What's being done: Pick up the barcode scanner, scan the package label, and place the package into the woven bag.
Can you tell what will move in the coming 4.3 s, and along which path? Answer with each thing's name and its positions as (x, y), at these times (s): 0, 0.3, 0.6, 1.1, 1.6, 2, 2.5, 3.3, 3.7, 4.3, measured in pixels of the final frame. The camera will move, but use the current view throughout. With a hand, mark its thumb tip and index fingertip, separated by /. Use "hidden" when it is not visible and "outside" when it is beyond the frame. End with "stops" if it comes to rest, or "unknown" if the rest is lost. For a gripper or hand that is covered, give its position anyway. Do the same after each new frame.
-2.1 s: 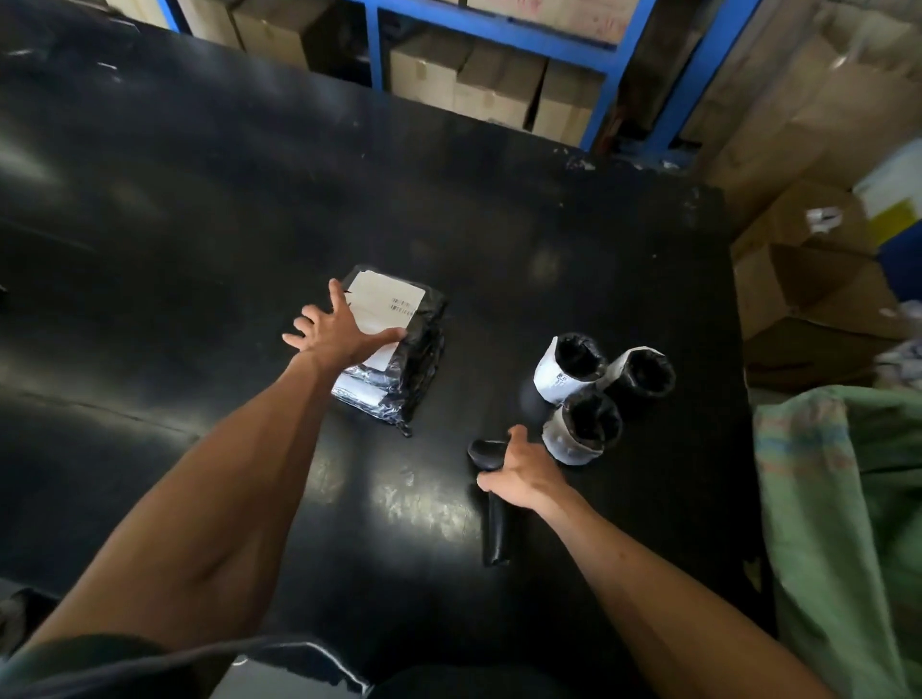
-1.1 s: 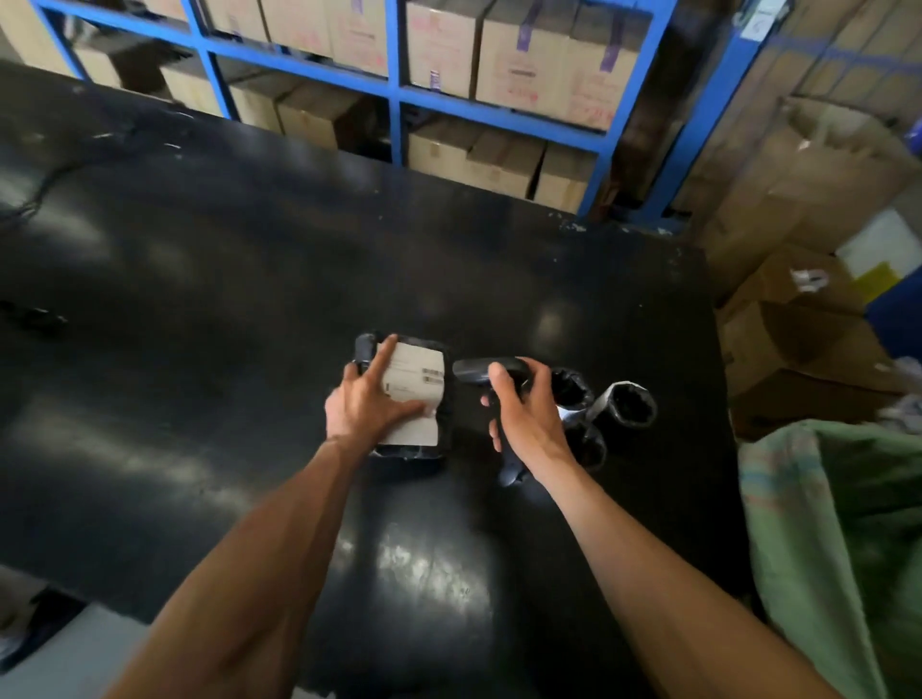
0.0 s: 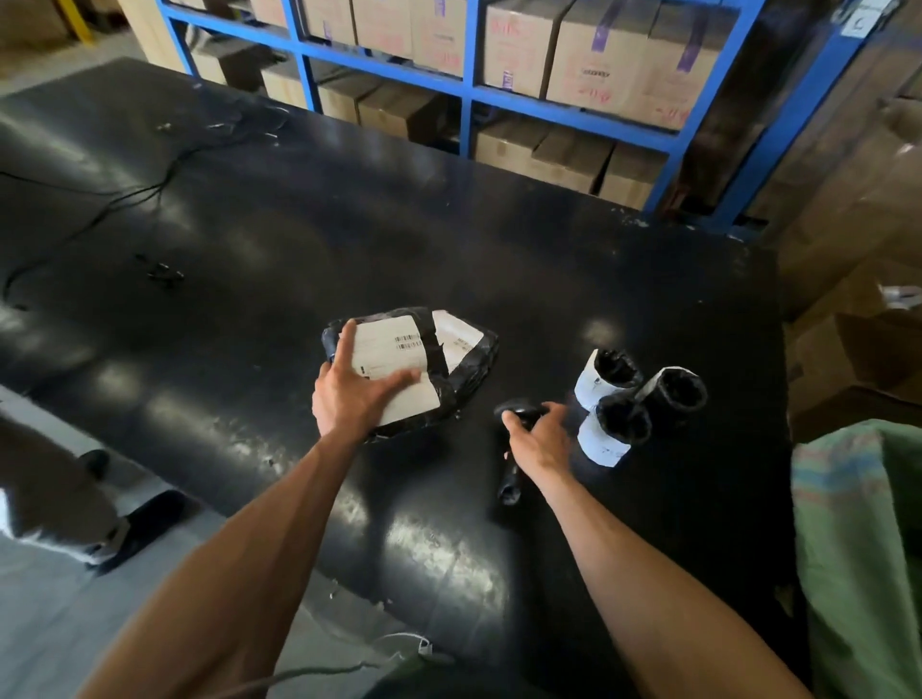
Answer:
black barcode scanner: (516, 450) (497, 468) (498, 470) (506, 461) stops
flat black package with white label: (389, 370) (384, 399) (422, 411) (715, 441) outside outside (886, 554) (859, 525) (835, 524) (895, 547)
left hand: (418, 368)/(354, 321) (408, 399)/(344, 347) (449, 411)/(389, 352) (761, 457)/(695, 367) outside outside/(907, 462) outside/(897, 429) (914, 487)/(890, 424) (892, 481)/(863, 421) (865, 470)/(808, 451)
right hand: (505, 412)/(535, 411) (493, 435)/(527, 433) (506, 430)/(544, 422) (772, 407)/(767, 399) outside outside outside (802, 541)/(841, 498) (785, 534)/(806, 492) outside

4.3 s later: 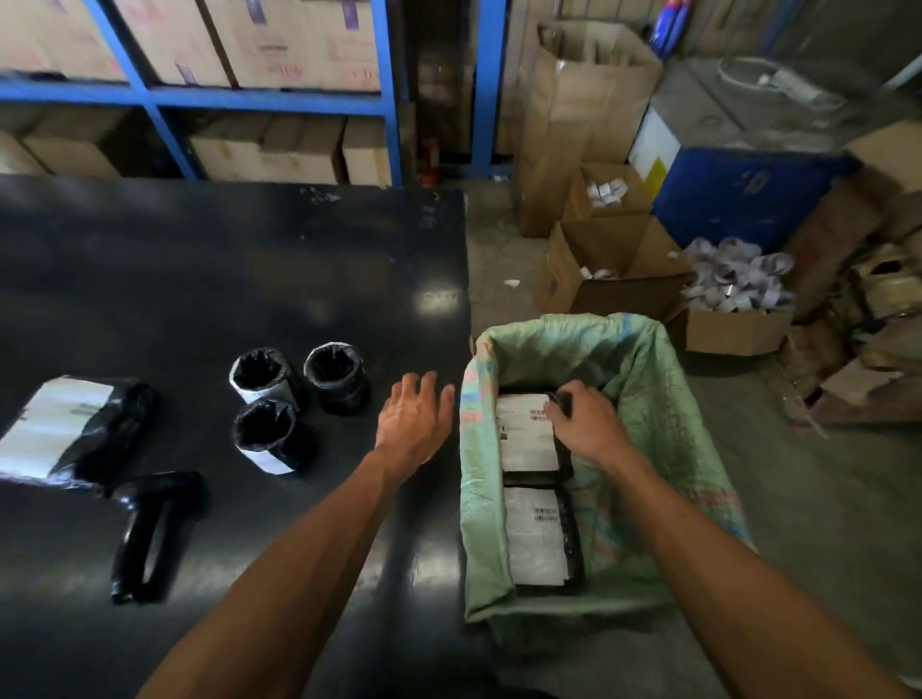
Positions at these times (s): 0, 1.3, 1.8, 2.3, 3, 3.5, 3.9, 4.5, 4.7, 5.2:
black barcode scanner: (144, 527) (144, 527) (133, 528) (164, 448) (51, 461) (26, 490) (147, 524) (216, 559) (228, 543) (228, 543)
flat black package with white label: (75, 431) (62, 424) (103, 427) (99, 438) (35, 475) outside outside (17, 537) (44, 529) (318, 472)
left hand: (450, 387)/(431, 383) (19, 449)/(4, 436) (42, 435)/(1, 406) (64, 434)/(42, 370) (20, 478)/outside outside outside (41, 529)/outside (74, 521)/(30, 455) (322, 452)/(298, 385)
right hand: (545, 404)/(558, 399) (111, 481)/(159, 445) (101, 518)/(159, 462) (136, 439)/(158, 428) outside/(42, 414) outside/(22, 435) (113, 505)/(151, 466) (192, 541)/(242, 501) (208, 492)/(254, 464) (379, 415)/(403, 390)

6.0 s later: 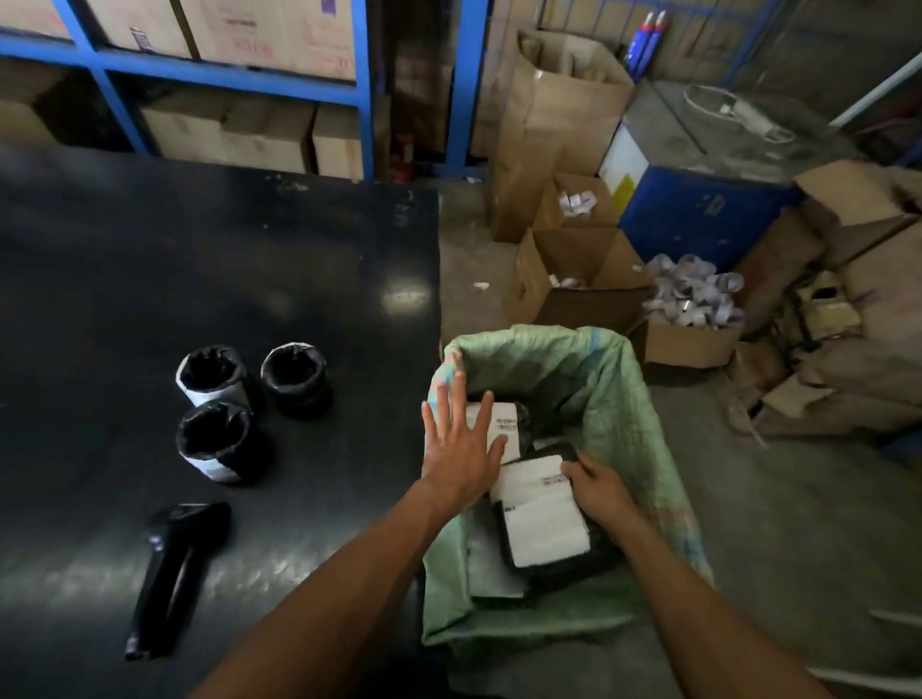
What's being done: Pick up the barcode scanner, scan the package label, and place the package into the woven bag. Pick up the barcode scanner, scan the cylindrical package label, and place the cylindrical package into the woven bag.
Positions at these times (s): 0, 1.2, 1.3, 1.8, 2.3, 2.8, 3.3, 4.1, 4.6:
black barcode scanner: (166, 569) (166, 569) (166, 569) (166, 569) (166, 569) (166, 569) (156, 568) (113, 493) (16, 539)
flat black package with white label: (545, 515) (501, 542) (499, 539) (502, 541) (509, 554) (509, 554) hidden hidden hidden
black cylindrical package with white label: (217, 442) (217, 442) (217, 442) (217, 442) (217, 442) (217, 442) (220, 451) (112, 457) (67, 494)
left hand: (504, 431)/(485, 391) (503, 432)/(476, 387) (499, 433)/(475, 386) (497, 439)/(473, 389) (349, 433)/(327, 387) (203, 454)/(229, 396) (190, 463)/(255, 432) (86, 477)/(129, 412) (36, 515)/(88, 445)
right hand: (566, 467)/(563, 457) (466, 557)/(498, 481) (465, 551)/(498, 478) (469, 547)/(498, 474) (507, 438)/(524, 415) (213, 514)/(239, 469) (117, 565)/(196, 498) (119, 493)/(152, 449) (49, 532)/(100, 469)

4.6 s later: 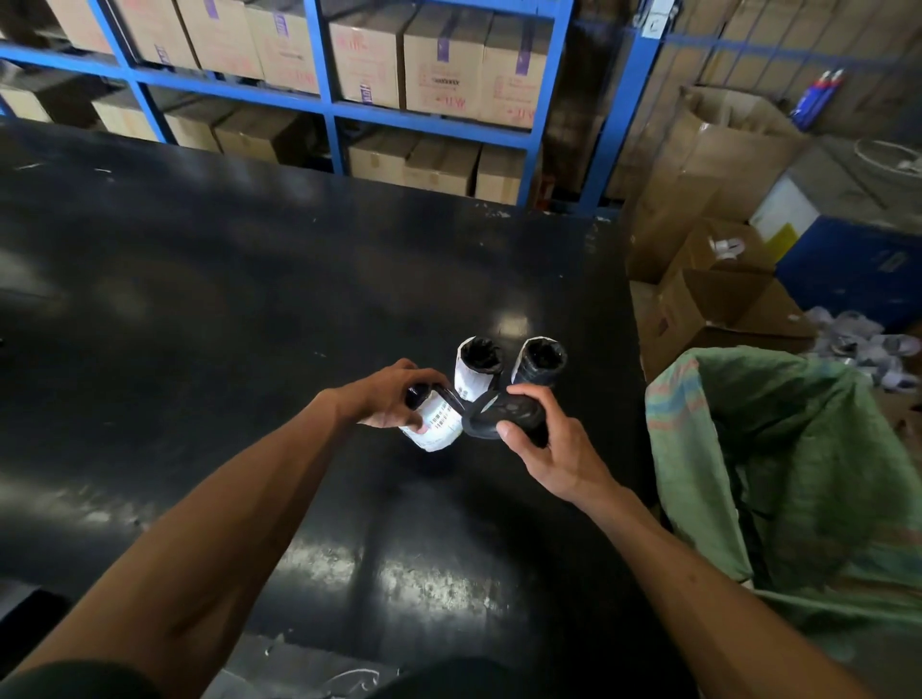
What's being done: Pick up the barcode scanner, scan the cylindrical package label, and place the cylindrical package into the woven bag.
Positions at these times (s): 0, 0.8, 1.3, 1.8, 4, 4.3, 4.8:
black barcode scanner: (511, 421) (527, 490) (529, 504) (528, 494) stops
black cylindrical package with white label: (429, 417) (441, 414) (474, 411) (670, 364) (730, 456) (746, 454) (743, 458)
left hand: (419, 426)/(448, 384) (433, 424)/(449, 378) (475, 426)/(475, 376) (685, 400)/(655, 340) (713, 397)/(691, 356) (726, 408)/(695, 357) (662, 377)/(635, 343)
right hand: (502, 426)/(508, 394) (519, 464)/(550, 447) (530, 456)/(567, 437) (683, 361)/(679, 370) (741, 459)/(756, 463) (758, 452)/(764, 455) (744, 390)/(742, 387)

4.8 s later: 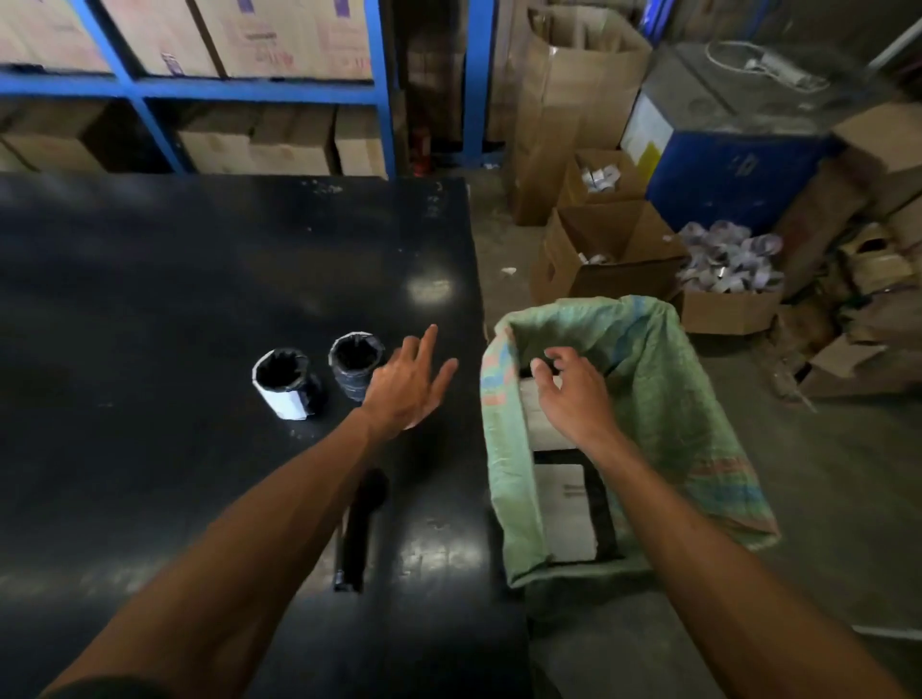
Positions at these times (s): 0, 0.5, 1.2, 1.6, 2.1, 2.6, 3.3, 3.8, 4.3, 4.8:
black barcode scanner: (356, 526) (356, 526) (357, 486) (327, 411) (302, 403) (311, 407) (390, 492) (392, 483) stops
black cylindrical package with white label: (287, 383) (288, 386) (297, 383) (250, 377) (237, 376) (238, 381) (265, 406) (397, 359) (609, 373) (612, 447)
left hand: (453, 363)/(429, 327) (271, 402)/(275, 335) (276, 396)/(291, 347) (239, 387)/(234, 335) (227, 389)/(225, 355) (229, 393)/(228, 359) (261, 418)/(259, 382) (384, 356)/(379, 342) (554, 356)/(524, 332) (535, 374)/(503, 334)
right hand: (536, 360)/(545, 351) (351, 442)/(383, 425) (333, 479)/(360, 436) (304, 392)/(316, 373) (268, 367)/(295, 354) (275, 395)/(301, 360) (365, 478)/(408, 447) (407, 366)/(438, 361) (597, 378)/(640, 358) (603, 455)/(632, 435)

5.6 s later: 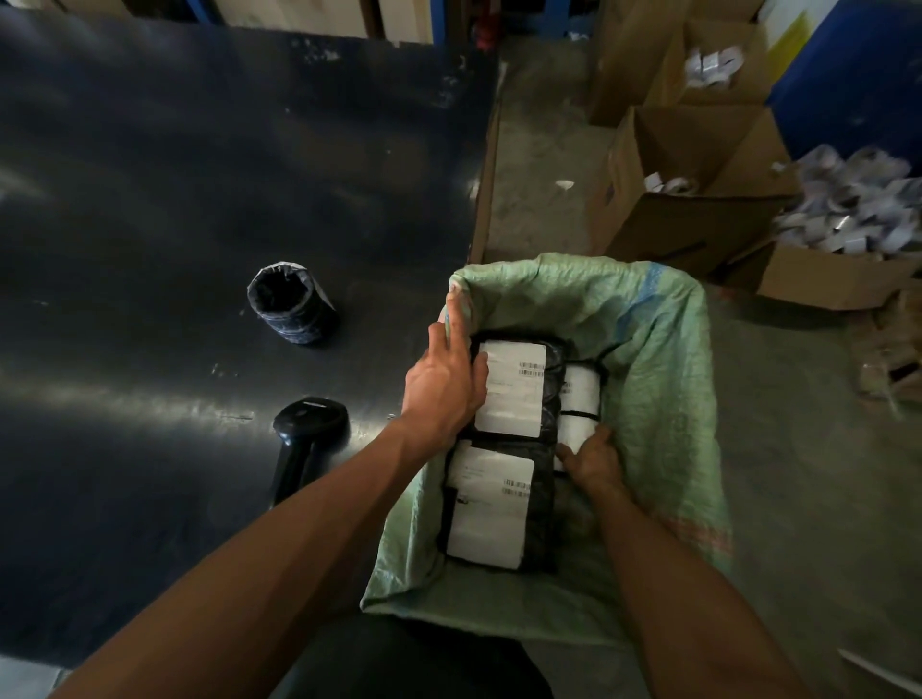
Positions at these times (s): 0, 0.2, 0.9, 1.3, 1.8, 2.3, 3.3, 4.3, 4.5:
black barcode scanner: (303, 444) (303, 444) (303, 444) (303, 444) (305, 448) (329, 401) (213, 380) (272, 420) (311, 457)
black cylindrical package with white label: (291, 303) (291, 303) (291, 303) (295, 294) (315, 293) (278, 338) (216, 328) (233, 353) (235, 371)
left hand: (483, 353)/(447, 295) (485, 357)/(447, 297) (332, 318)/(317, 273) (276, 312)/(258, 261) (319, 309)/(302, 273) (243, 350)/(249, 297) (164, 379)/(157, 314) (176, 399)/(176, 337) (177, 419)/(179, 356)
right hand: (555, 449)/(596, 436) (567, 434)/(595, 431) (451, 344)/(457, 331) (269, 439)/(325, 404) (275, 446)/(324, 402) (304, 391)/(330, 350) (163, 334)/(213, 317) (244, 408)/(273, 365) (281, 440)/(324, 401)

